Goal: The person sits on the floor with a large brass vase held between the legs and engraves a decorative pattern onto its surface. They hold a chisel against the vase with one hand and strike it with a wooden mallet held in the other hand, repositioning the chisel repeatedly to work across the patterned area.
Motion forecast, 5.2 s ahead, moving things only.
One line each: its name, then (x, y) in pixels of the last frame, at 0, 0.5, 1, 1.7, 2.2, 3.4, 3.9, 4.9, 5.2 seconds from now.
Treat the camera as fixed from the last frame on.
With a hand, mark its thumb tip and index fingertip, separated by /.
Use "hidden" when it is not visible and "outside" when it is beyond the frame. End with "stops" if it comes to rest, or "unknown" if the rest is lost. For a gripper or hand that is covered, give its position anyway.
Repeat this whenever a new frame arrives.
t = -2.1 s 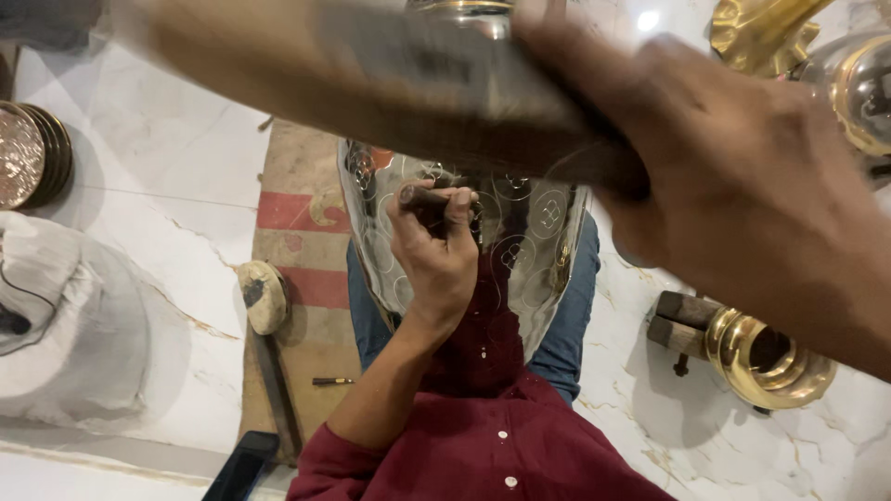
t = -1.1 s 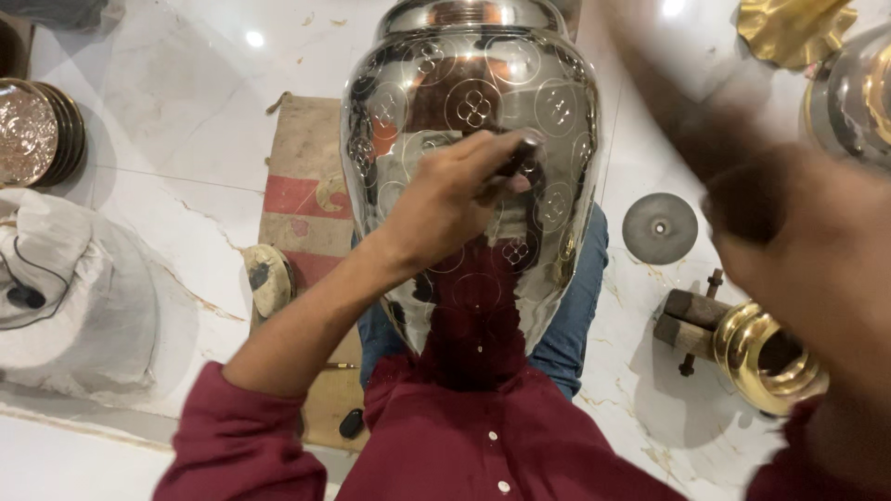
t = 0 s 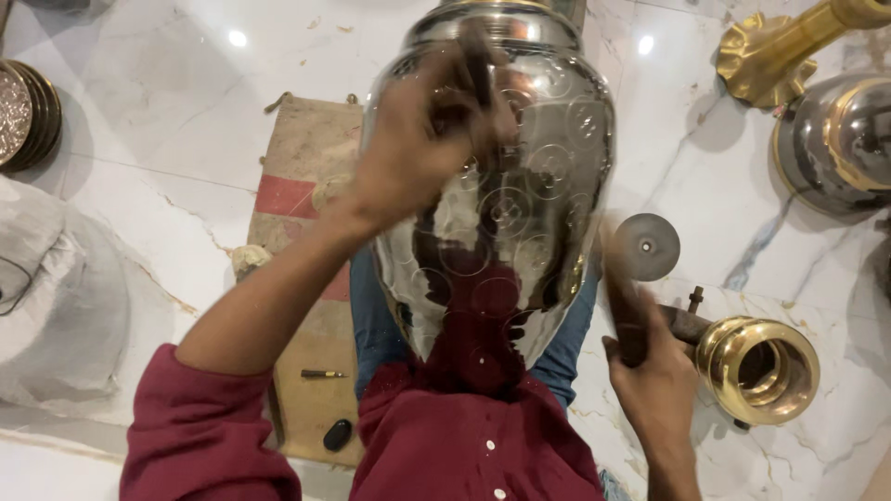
small metal chisel: (479, 70) (534, 225) (503, 209) (467, 219) (296, 163) (339, 215) (389, 167) (564, 229) (547, 210)
long wooden mallet: (629, 317) (651, 309) (652, 253) (623, 218) (649, 300) (594, 274) (637, 286) (645, 293) (730, 266)
left hand: (511, 126)/(504, 60) (521, 246)/(563, 209) (518, 231)/(529, 194) (491, 224)/(486, 202) (299, 130)/(269, 108) (357, 210)/(361, 201) (414, 177)/(396, 157) (542, 245)/(589, 222) (532, 235)/(567, 201)
right hand: (607, 339)/(662, 296) (642, 357)/(666, 284) (673, 294)/(662, 200) (672, 257)/(583, 195) (613, 306)/(685, 270) (578, 251)/(586, 228) (597, 309)/(641, 273) (632, 315)/(671, 278) (673, 292)/(775, 245)

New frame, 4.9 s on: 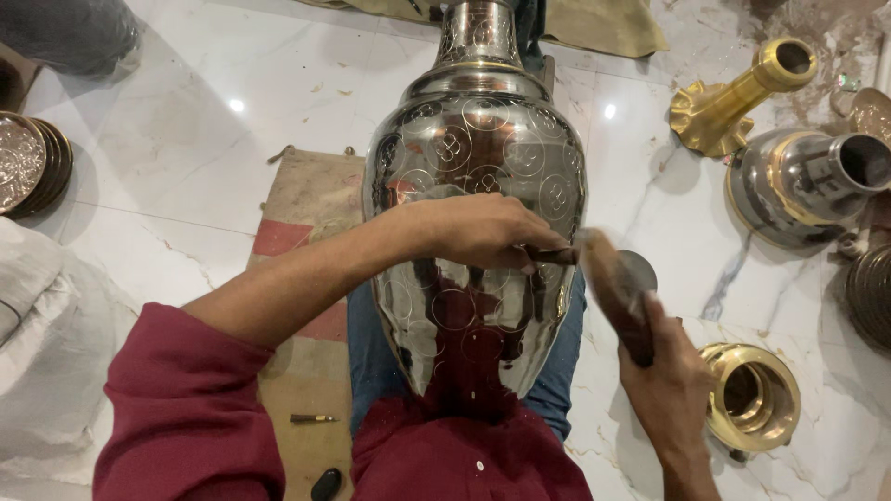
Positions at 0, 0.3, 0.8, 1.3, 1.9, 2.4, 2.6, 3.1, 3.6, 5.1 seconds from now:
small metal chisel: (548, 255) (532, 236) (453, 243) (445, 247) (450, 248) (495, 227) (530, 236) (540, 240) (528, 236) (444, 284)
long wooden mallet: (629, 317) (700, 280) (602, 202) (663, 212) (609, 188) (662, 230) (690, 267) (647, 303) (719, 291) (600, 249)
left hand: (530, 270)/(571, 247) (520, 260)/(550, 228) (482, 242)/(468, 229) (468, 247)/(446, 234) (474, 241)/(459, 234) (509, 241)/(508, 202) (524, 258)/(545, 225) (525, 253)/(551, 230) (519, 261)/(550, 217) (473, 264)/(447, 248)
right hand: (619, 341)/(652, 301) (653, 309)/(735, 256) (633, 240)/(549, 181) (653, 223)/(561, 170) (623, 217)/(515, 170) (692, 269)/(645, 201) (657, 286)/(699, 226) (645, 345)/(660, 271) (654, 303)/(724, 261) (631, 277)/(536, 220)

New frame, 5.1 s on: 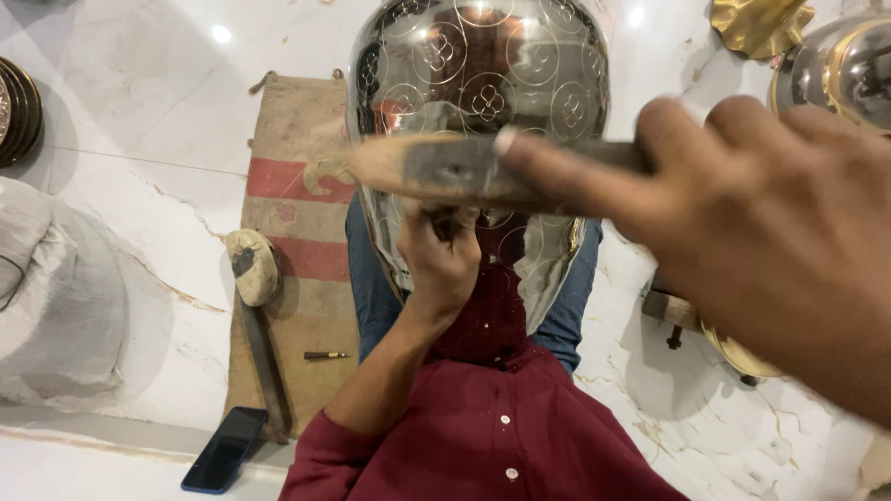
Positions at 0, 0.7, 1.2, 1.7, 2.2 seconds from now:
small metal chisel: (445, 223) (460, 200) (516, 176) (564, 215) (569, 162)
long wooden mallet: (620, 178) (642, 143) (683, 184) (671, 288) (660, 297)
left hand: (476, 200)/(447, 182) (489, 187)/(472, 177) (527, 197)/(535, 152) (546, 234)/(592, 212) (557, 195)/(596, 161)
right hand: (654, 209)/(545, 146) (654, 175)/(563, 108) (715, 228)/(672, 162) (624, 281)/(646, 283) (615, 306)/(694, 272)

